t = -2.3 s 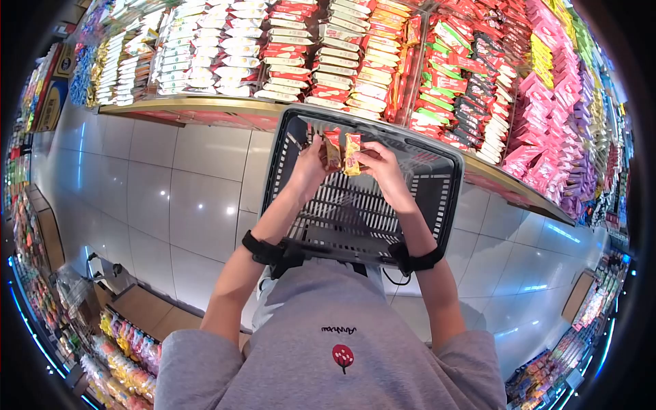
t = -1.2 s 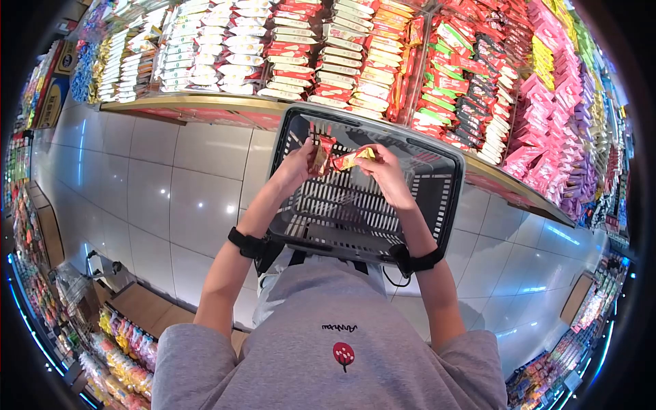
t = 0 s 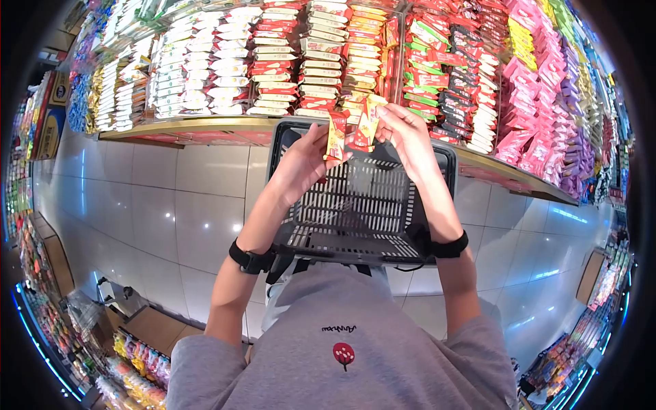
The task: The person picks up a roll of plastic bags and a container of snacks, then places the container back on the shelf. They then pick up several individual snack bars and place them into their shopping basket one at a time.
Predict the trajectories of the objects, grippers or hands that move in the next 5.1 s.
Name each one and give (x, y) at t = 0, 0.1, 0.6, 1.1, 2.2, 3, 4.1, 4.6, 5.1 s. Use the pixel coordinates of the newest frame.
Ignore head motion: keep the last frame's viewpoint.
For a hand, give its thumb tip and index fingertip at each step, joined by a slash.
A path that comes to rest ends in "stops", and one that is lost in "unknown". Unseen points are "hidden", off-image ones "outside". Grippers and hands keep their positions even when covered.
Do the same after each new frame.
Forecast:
yellow and red snack bar: (336, 138) (342, 140) (350, 144) (354, 140) (347, 148) (309, 170) (330, 163) (331, 156) (331, 156)
yellow and red snack bar: (367, 123) (364, 133) (365, 147) (371, 150) (360, 157) (337, 174) (339, 160) (351, 155) (351, 155)
left hand: (315, 122)/(342, 126) (322, 126)/(348, 129) (361, 172)/(359, 135) (359, 164)/(361, 131) (356, 159)/(357, 145) (307, 163)/(309, 165) (324, 155)/(328, 155) (333, 155)/(336, 155) (336, 153)/(342, 153)
right hand: (382, 110)/(375, 114) (378, 117)/(370, 120) (380, 126)/(372, 126) (387, 131)/(380, 132) (373, 147)/(375, 137) (336, 173)/(340, 174) (337, 155)/(341, 162) (350, 130)/(350, 142) (359, 108)/(365, 90)

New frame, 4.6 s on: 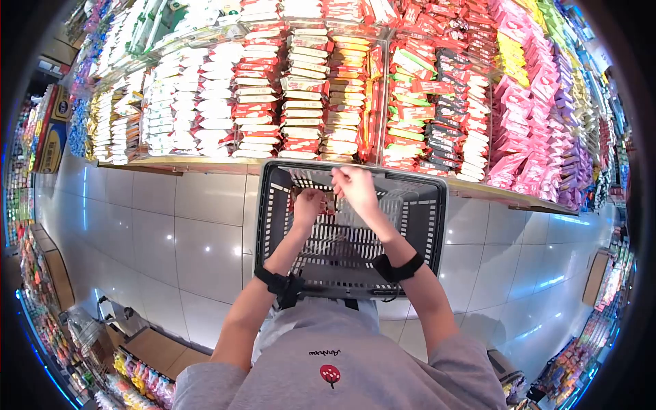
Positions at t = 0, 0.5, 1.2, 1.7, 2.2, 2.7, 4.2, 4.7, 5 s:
yellow and red snack bar: hidden (342, 150) (350, 155) (268, 203) (271, 213) (273, 213) (327, 193) (326, 198) (327, 192)
left hand: (320, 194)/(323, 194) (321, 194)/(327, 194) (329, 181)/(335, 182) (270, 193)/(264, 194) (275, 202)/(271, 207) (276, 204)/(271, 208) (324, 204)/(324, 196) (319, 205)/(322, 203) (321, 195)/(323, 195)
right hand: (333, 171)/(334, 182) (343, 147)/(348, 129) (347, 160)/(358, 152) (431, 206)/(449, 199) (421, 230)/(430, 226) (421, 231)/(428, 232) (325, 190)/(326, 192) stops

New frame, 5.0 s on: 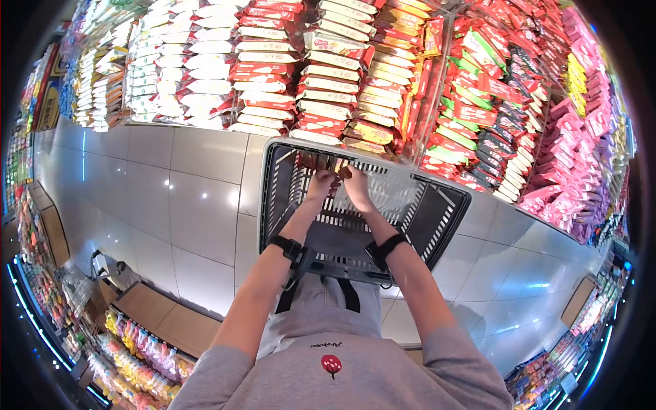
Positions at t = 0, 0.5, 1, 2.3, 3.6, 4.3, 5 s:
yellow and red snack bar: (370, 132) (370, 132) (391, 140) (347, 175) (347, 184) (328, 198) (323, 170)
yellow and red snack bar: hidden hidden (366, 128) (363, 127) (368, 190) (363, 213) (337, 182)
left hand: (333, 176)/(336, 175) (338, 178)/(342, 179) (364, 186)/(370, 183) (339, 171)/(348, 173) (339, 178)/(350, 183) (338, 200)/(340, 196) (332, 170)/(326, 167)
right hand: (342, 170)/(343, 172) (379, 131)/(385, 122) (396, 145)/(395, 135) (373, 138)/(373, 131) (379, 181)/(376, 168) (369, 212)/(371, 198) (335, 183)/(340, 175)

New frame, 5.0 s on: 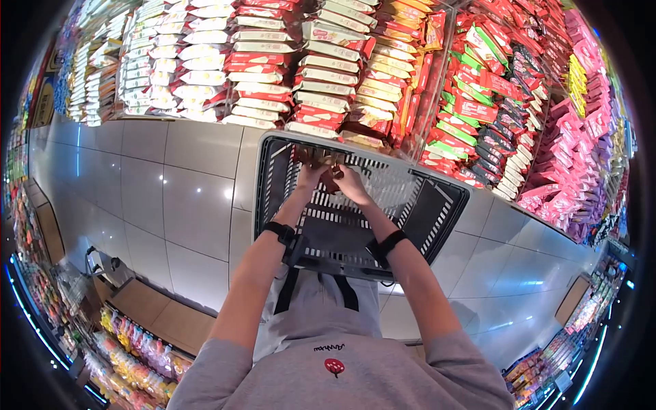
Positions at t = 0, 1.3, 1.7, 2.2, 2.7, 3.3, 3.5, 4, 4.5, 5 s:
yellow and red snack bar: (319, 164) hidden (318, 183) (318, 183) (318, 183) hidden hidden hidden hidden hidden
yellow and red snack bar: (333, 176) (335, 197) (335, 197) (335, 197) (335, 197) hidden hidden hidden hidden hidden
yellow and red snack bar: (363, 139) (361, 129) (363, 137) (361, 194) (337, 200) (337, 186) hidden hidden hidden hidden
left hand: (327, 164)/(322, 162) (339, 166)/(344, 165) (312, 168)/(320, 165) (347, 187)/(353, 191) (308, 192)/(307, 195) (342, 181)/(340, 174) (364, 180)/(364, 173) (362, 185)/(361, 176) (373, 178)/(370, 172) (403, 133)/(402, 124)
right hand: (331, 178)/(336, 170) (362, 139)/(375, 136) (362, 138)/(372, 134) (374, 189)/(363, 187) (335, 198)/(338, 200) (330, 183)/(330, 178) (353, 176)/(350, 174) (372, 185)/(368, 185) (406, 131)/(411, 132) (435, 109)/(437, 107)

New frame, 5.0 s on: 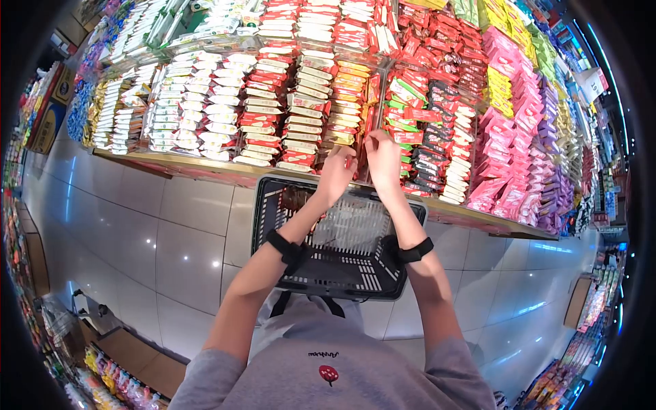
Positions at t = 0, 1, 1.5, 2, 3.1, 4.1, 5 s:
green and red snack bar: (406, 137) (406, 137) (406, 137) (406, 137) (406, 137) (406, 138) (422, 131)
green and red snack bar: (423, 116) (423, 116) (423, 116) (423, 116) (423, 116) (423, 116) (418, 128)
left hand: (354, 160)/(353, 154) (353, 161)/(353, 157) (353, 163)/(353, 160) (353, 164)/(353, 161) (369, 291)/(393, 267) (350, 157)/(357, 150) (362, 172)/(361, 164)
right hand: (370, 139)/(372, 137) (369, 93)/(370, 89) (368, 97)/(370, 93) (361, 102)/(367, 98) (367, 124)/(370, 121) (426, 142)/(428, 136) (422, 143)/(424, 140)

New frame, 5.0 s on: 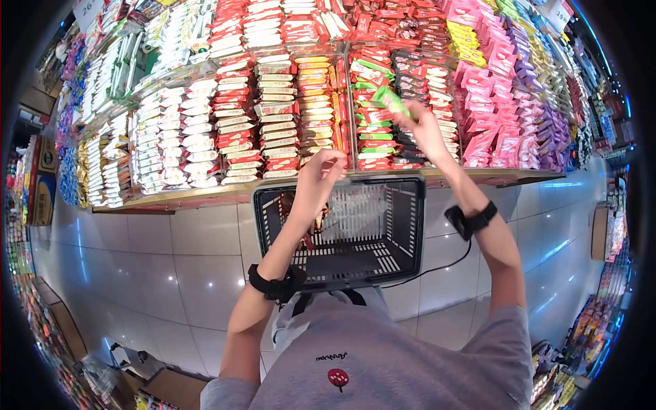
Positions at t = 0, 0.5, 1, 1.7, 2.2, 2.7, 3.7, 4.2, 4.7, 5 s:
green and red snack bar: (395, 105) (349, 163) (349, 166) (364, 188) (353, 215) (377, 205) (383, 199) (389, 193) stops
green and red snack bar: (390, 103) (388, 111) (373, 143) (373, 185) (368, 220) (380, 206) (386, 200) (392, 194) stops
green and red snack bar: hidden hidden hidden hidden hidden hidden (377, 95) (377, 95) (376, 83) (362, 71)
left hand: (342, 163)/(340, 155) (344, 157)/(345, 155) (334, 158)/(343, 158) (356, 177)/(362, 174) (360, 216)/(354, 211) (364, 215)/(361, 213) (373, 153)/(373, 144) (368, 147)/(369, 138) (366, 105)/(363, 98) (363, 107)/(362, 101)
right hand: (397, 116)/(398, 113) (396, 120)/(389, 106) (391, 140)/(377, 140) (380, 175)/(385, 175) (367, 230)/(370, 210) (375, 203)/(378, 203) (385, 172)/(387, 172) (395, 150)/(398, 142) (389, 91)/(393, 87) (371, 82)/(375, 75)

